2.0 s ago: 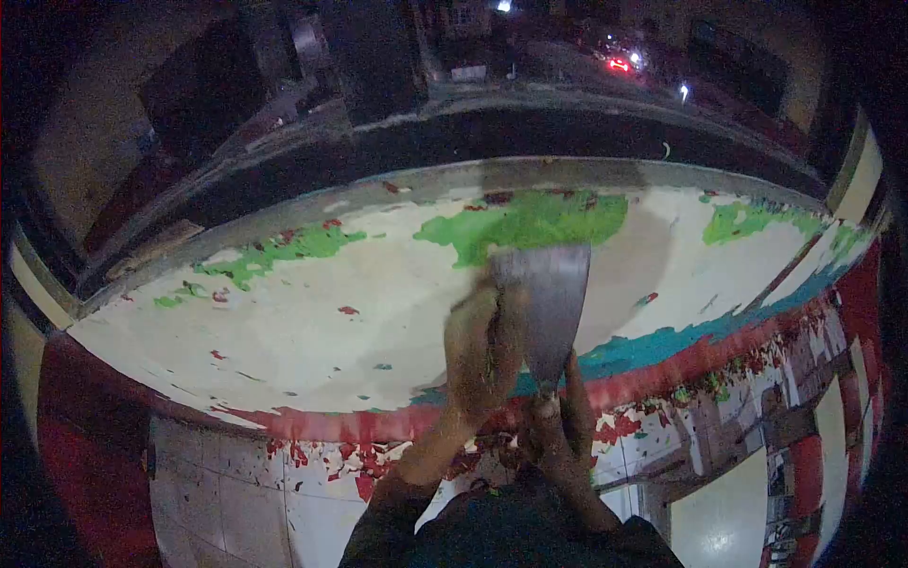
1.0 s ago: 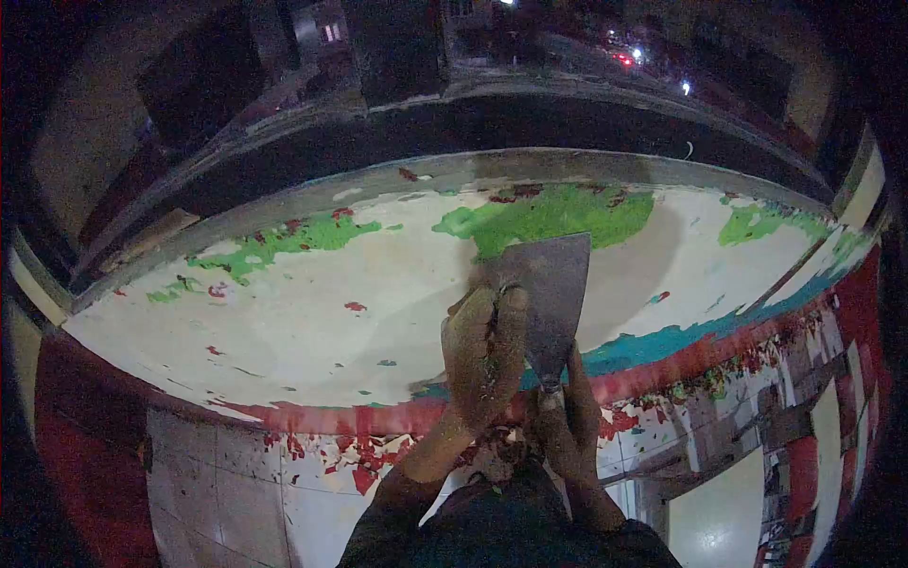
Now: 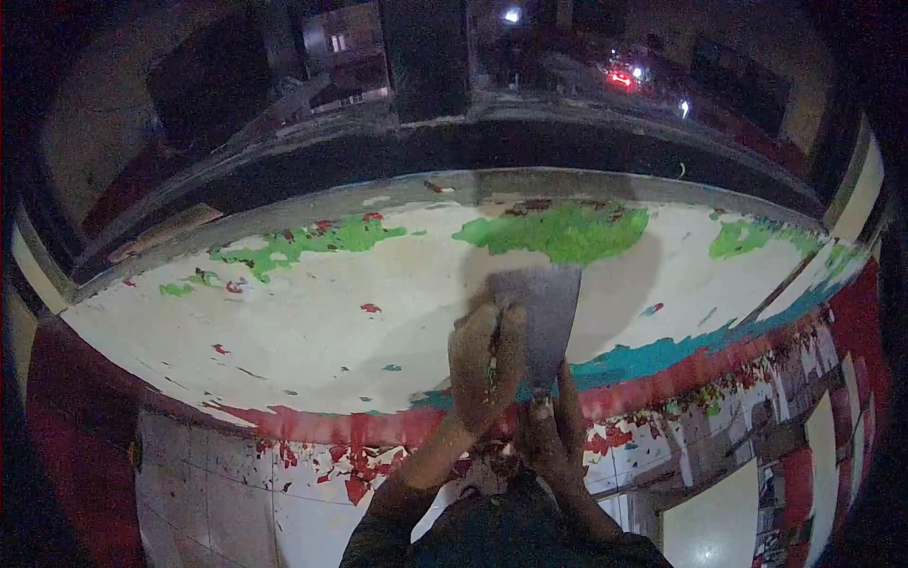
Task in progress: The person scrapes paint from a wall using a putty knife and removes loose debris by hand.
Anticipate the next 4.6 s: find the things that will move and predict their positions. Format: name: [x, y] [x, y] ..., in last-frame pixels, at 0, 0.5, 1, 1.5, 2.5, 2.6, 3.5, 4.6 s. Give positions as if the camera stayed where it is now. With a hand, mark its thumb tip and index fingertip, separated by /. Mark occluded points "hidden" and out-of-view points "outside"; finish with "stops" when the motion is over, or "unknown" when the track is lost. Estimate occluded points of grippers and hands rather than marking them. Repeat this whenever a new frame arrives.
metal putty knife: [542, 335] [536, 338] [536, 333] [539, 327] [529, 317] [526, 316] [527, 317] [529, 324]
left hand: [518, 313]/[500, 335] [513, 305]/[500, 322] [513, 305]/[505, 317] [509, 292]/[502, 318] [493, 284]/[492, 304] [493, 287]/[489, 306] [508, 284]/[496, 308] [512, 297]/[514, 331]
right hand: [543, 401]/[556, 356] [532, 404]/[547, 357] [538, 409]/[555, 357] [540, 408]/[560, 357] [536, 411]/[550, 357] [531, 400]/[548, 345] [516, 406]/[537, 356] [534, 415]/[544, 361]

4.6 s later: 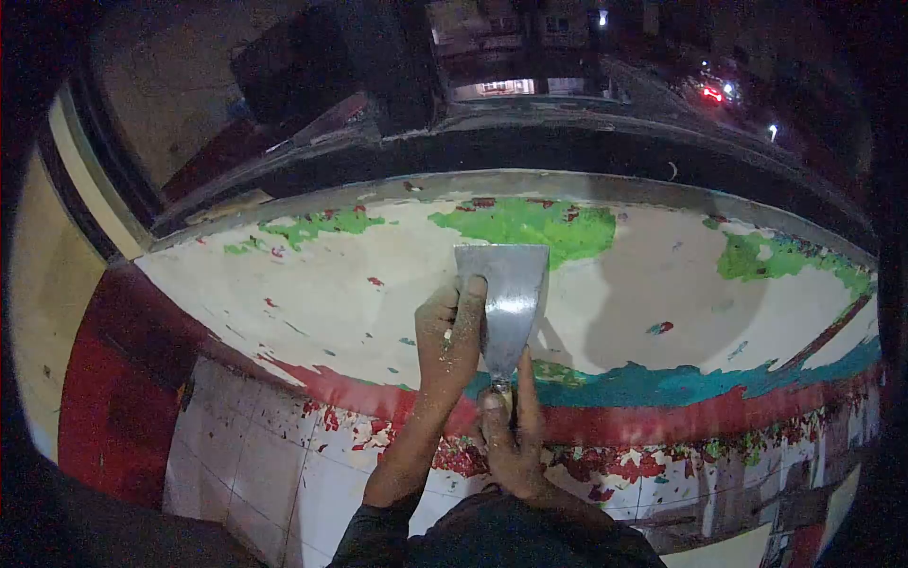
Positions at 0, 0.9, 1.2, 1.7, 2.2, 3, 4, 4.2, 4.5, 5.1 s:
metal putty knife: [504, 315] [494, 331] [492, 342] [491, 344] [505, 318] [511, 329] [514, 323] [520, 326] [528, 329] [541, 330]
left hand: [478, 285]/[485, 318] [464, 308]/[464, 310] [474, 320]/[470, 313] [472, 325]/[467, 307] [478, 292]/[474, 308] [485, 287]/[481, 306] [490, 281]/[479, 304] [496, 286]/[490, 302] [504, 285]/[494, 305] [517, 305]/[514, 307]
right hand: [495, 402]/[525, 356] [479, 398]/[515, 365] [473, 401]/[510, 372] [472, 401]/[507, 368] [481, 392]/[519, 356] [490, 404]/[527, 366] [498, 392]/[531, 355] [501, 395]/[537, 360] [503, 398]/[541, 363] [519, 399]/[556, 363]

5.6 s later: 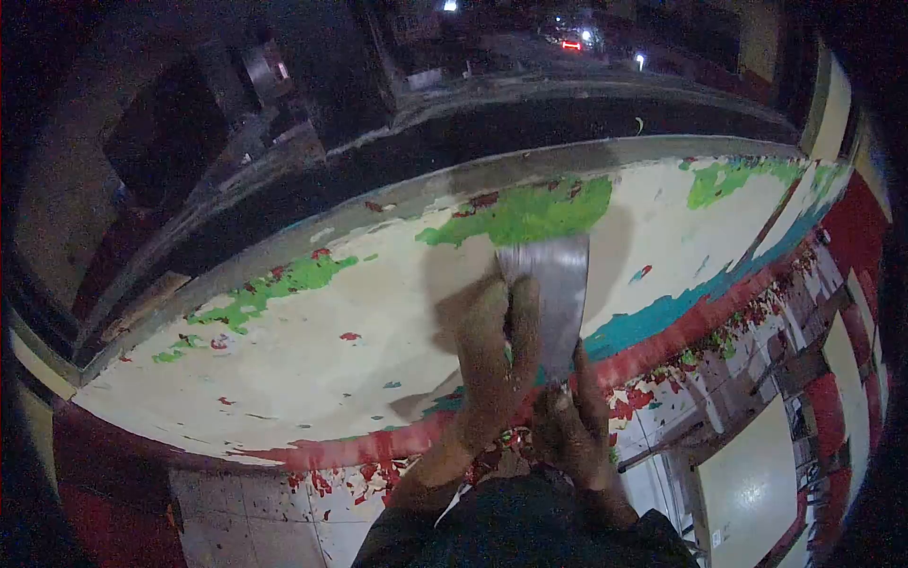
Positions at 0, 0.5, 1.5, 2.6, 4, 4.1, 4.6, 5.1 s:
metal putty knife: [553, 315] [561, 291] [567, 323] [568, 326] [571, 321] [572, 319] [565, 318] [561, 324]
left hand: [536, 289]/[524, 298] [534, 271]/[524, 286] [549, 302]/[540, 323] [552, 294]/[537, 321] [553, 305]/[545, 328] [558, 303]/[545, 326] [552, 299]/[544, 320] [542, 302]/[534, 321]
right hand: [559, 392]/[572, 344] [566, 381]/[575, 326] [578, 389]/[582, 348] [574, 394]/[579, 356] [580, 386]/[585, 345] [581, 391]/[587, 349] [573, 389]/[578, 350] [570, 389]/[575, 351]

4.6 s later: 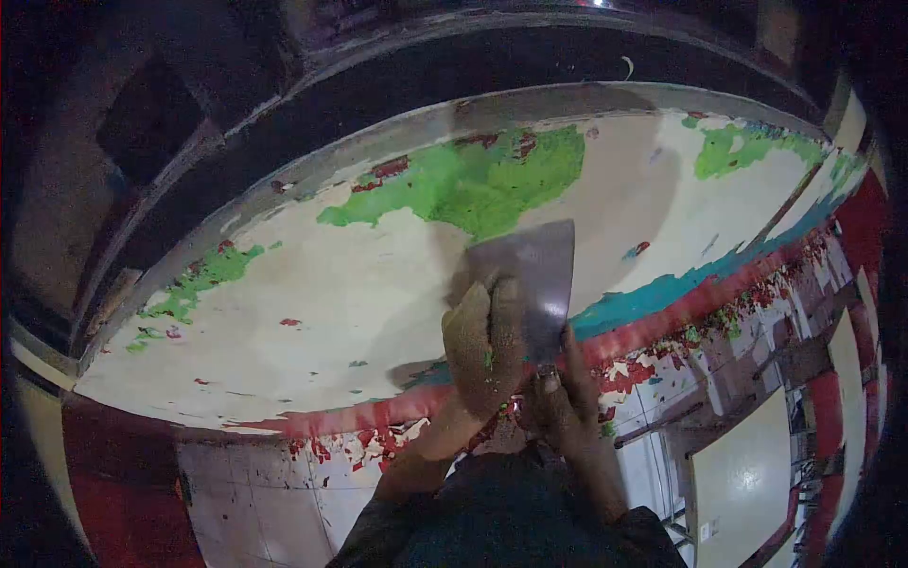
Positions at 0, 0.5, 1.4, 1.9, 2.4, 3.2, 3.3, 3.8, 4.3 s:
metal putty knife: [538, 302] [532, 309] [534, 296] [541, 307] [556, 293] [639, 317] [661, 311] [679, 312] [512, 300]
left hand: [512, 283]/[508, 306] [502, 285]/[497, 305] [515, 283]/[506, 282] [521, 281]/[513, 297] [531, 269]/[527, 275] [550, 280]/[578, 230] [556, 300]/[601, 274] [510, 322]/[564, 294] [427, 333]/[431, 308]
right hand: [546, 383]/[557, 336] [542, 383]/[553, 337] [532, 369]/[547, 321] [547, 372]/[558, 325] [560, 373]/[576, 323] [624, 378]/[653, 340] [647, 374]/[674, 335] [657, 380]/[680, 340] [522, 390]/[549, 323]

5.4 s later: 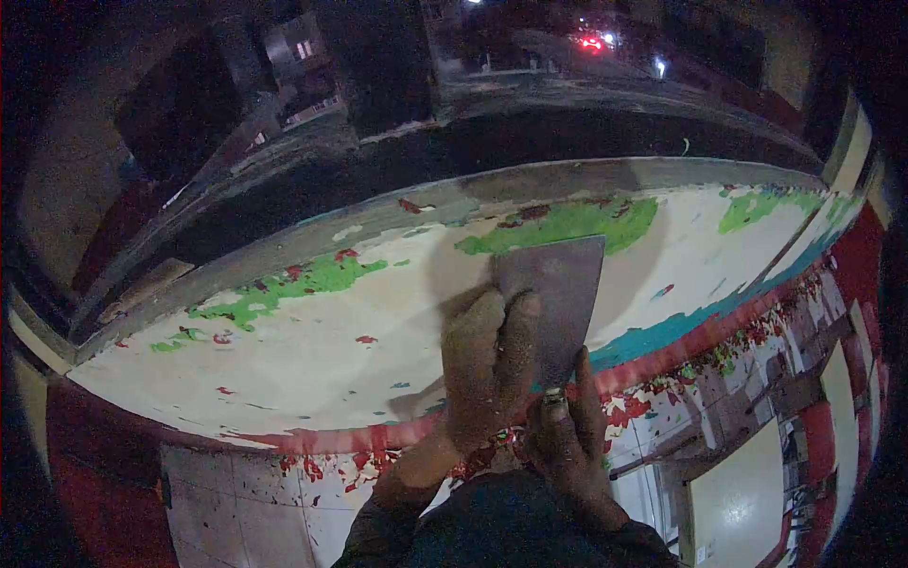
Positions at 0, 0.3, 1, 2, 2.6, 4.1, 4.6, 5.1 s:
metal putty knife: [555, 321] [555, 324] [563, 322] [578, 303] [578, 323] [571, 314] [560, 312] [552, 314]
left hand: [530, 306]/[521, 310] [531, 305]/[523, 310] [541, 306]/[525, 321] [555, 277]/[537, 304] [553, 308]/[540, 324] [539, 295]/[530, 328] [531, 292]/[520, 325] [525, 295]/[511, 326]
right hand: [554, 407]/[577, 356] [561, 407]/[576, 354] [567, 412]/[578, 363] [575, 395]/[590, 341] [582, 415]/[604, 352] [584, 408]/[606, 347] [569, 402]/[596, 341] [560, 405]/[591, 341]

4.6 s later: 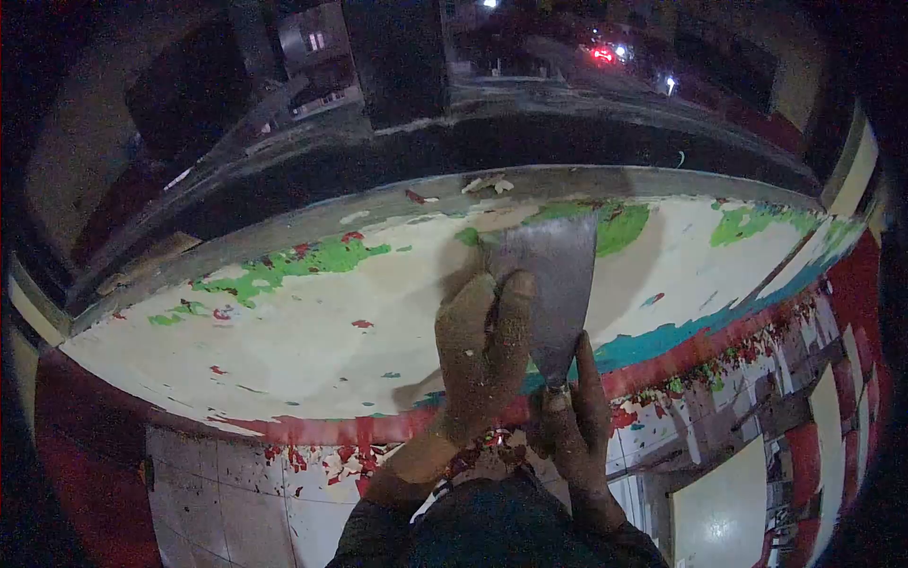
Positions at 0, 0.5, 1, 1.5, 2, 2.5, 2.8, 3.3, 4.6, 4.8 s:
metal putty knife: [550, 308] [543, 310] [539, 311] [536, 309] [534, 305] [515, 316] [493, 319] [492, 327] [474, 320] [473, 325]
left hand: [524, 286]/[512, 317] [518, 288]/[503, 318] [507, 293]/[497, 317] [504, 293]/[499, 316] [505, 284]/[488, 313] [480, 301]/[480, 315] [449, 297]/[445, 313] [446, 301]/[441, 331] [432, 306]/[426, 327] [439, 319]/[427, 290]
right hand: [555, 397]/[584, 341] [547, 399]/[580, 340] [545, 400]/[576, 345] [541, 402]/[576, 345] [540, 398]/[575, 339] [528, 411]/[547, 356] [508, 417]/[537, 358] [503, 420]/[543, 359] [485, 418]/[531, 356] [482, 416]/[529, 351]

